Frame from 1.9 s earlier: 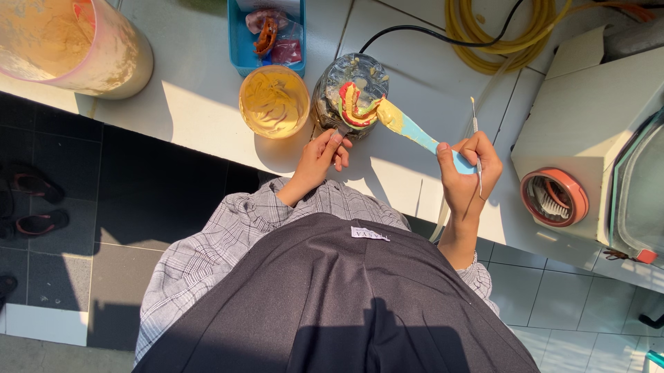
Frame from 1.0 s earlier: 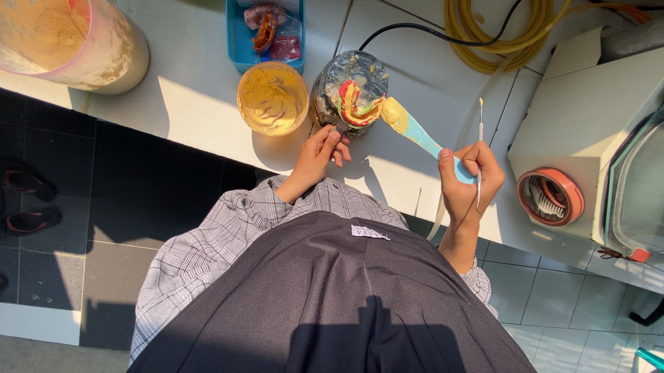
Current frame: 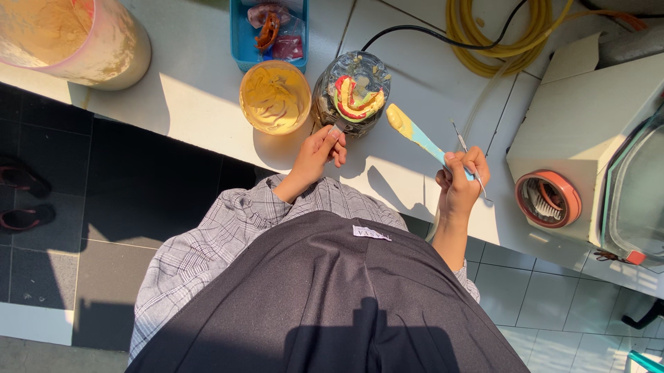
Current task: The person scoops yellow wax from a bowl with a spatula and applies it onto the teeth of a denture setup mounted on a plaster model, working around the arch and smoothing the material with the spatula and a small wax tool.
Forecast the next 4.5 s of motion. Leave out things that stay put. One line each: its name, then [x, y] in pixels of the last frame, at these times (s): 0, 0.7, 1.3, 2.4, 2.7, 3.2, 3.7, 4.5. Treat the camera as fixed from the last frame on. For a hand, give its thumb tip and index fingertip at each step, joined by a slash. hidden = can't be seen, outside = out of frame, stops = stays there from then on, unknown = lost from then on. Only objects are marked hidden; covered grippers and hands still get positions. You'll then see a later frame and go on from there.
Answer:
light blue spatula: [426, 141] [421, 124] [406, 124] [384, 134] [406, 126] [403, 123] [401, 127] [403, 122]
thin metal wax tool: [470, 159] [462, 154] [454, 148] [431, 157] [444, 157] [444, 153] [440, 158] [430, 163]
right hand: [449, 153]/[467, 172] [430, 147]/[439, 172] [416, 147]/[418, 146] [398, 156]/[402, 170] [417, 149]/[424, 173] [412, 146]/[418, 167] stops

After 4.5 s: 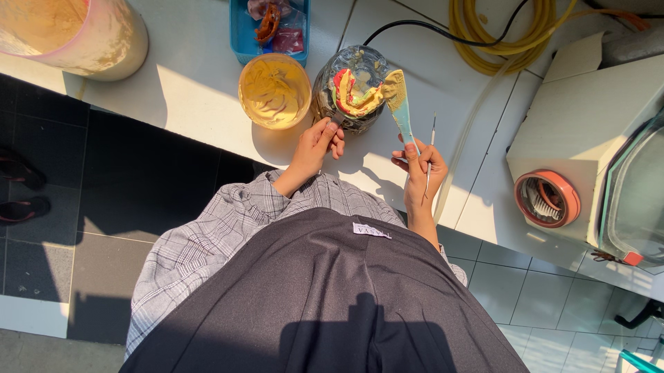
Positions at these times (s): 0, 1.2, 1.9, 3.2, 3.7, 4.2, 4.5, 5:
light blue spatula: [404, 119] [443, 115] [435, 115] [382, 96] [394, 107] [470, 106] [466, 110] [434, 112]
thin metal wax tool: [430, 161] [456, 161] [450, 161] [430, 123] [436, 136] [501, 151] [494, 157] [469, 150]
right hand: [410, 143]/[419, 167] [443, 144]/[445, 165] [437, 144]/[440, 166] [404, 123]/[408, 139] [415, 134]/[423, 151] [469, 136]/[465, 154] [463, 138]/[461, 161] [439, 137]/[442, 159]

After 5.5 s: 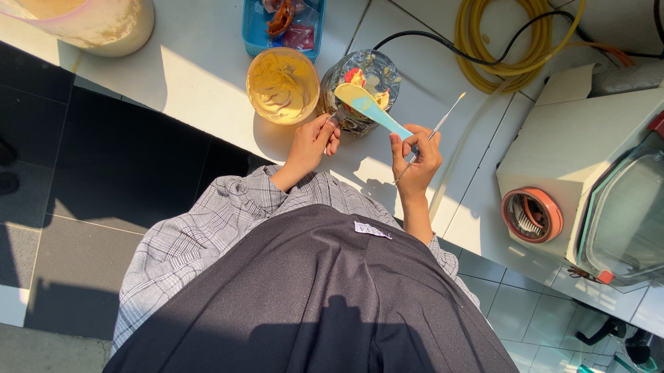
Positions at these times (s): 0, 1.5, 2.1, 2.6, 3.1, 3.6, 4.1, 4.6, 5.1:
light blue spatula: [383, 117] [417, 111] [441, 112] [449, 112] [450, 115] [448, 116] [447, 116] [447, 116] [442, 118]
thin metal wax tool: [430, 139] [457, 152] [476, 160] [475, 163] [475, 166] [472, 167] [472, 167] [472, 168] [466, 169]
right hand: [392, 134]/[406, 152] [425, 142]/[431, 160] [445, 146]/[449, 164] stops

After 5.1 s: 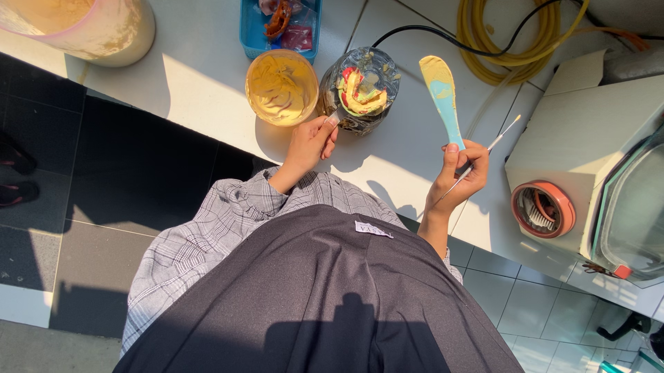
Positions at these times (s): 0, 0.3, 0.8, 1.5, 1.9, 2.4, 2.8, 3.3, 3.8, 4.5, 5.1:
light blue spatula: [447, 113] [446, 114] [455, 120] [462, 113] [454, 112] [364, 112] [341, 118] [364, 107] [375, 102] [366, 129] [437, 93]
thin metal wax tool: [473, 164] [471, 163] [477, 165] [482, 161] [479, 158] [425, 123] [404, 118] [431, 113] [437, 111] [412, 142] [475, 131]
orange mixing bowl: [282, 88] [282, 88] [282, 88] [282, 88] [282, 88] [282, 88] [286, 106] [331, 112] [334, 114] [332, 66] [275, 83]
dental impression tray with red and yellow mold: [361, 95] [362, 94] [370, 88] [370, 87] [369, 88] [374, 92] stops
left hand: [333, 119]/[332, 141] [333, 118]/[332, 140] [338, 113]/[337, 132] [337, 114]/[339, 133] [328, 115]/[336, 136] [266, 107]/[257, 92] [258, 123]/[259, 98] [293, 104]/[294, 77] [316, 121]/[297, 73] [342, 143]/[278, 66] [248, 102]/[251, 95]
right hand: [454, 144]/[457, 162] [452, 143]/[456, 161] [447, 143]/[462, 163] [453, 141]/[470, 134] [450, 142]/[462, 133] [382, 134]/[386, 118] [366, 137]/[364, 118] [394, 127]/[388, 112] [399, 120]/[396, 105] [386, 135]/[373, 129] [465, 117]/[445, 109]

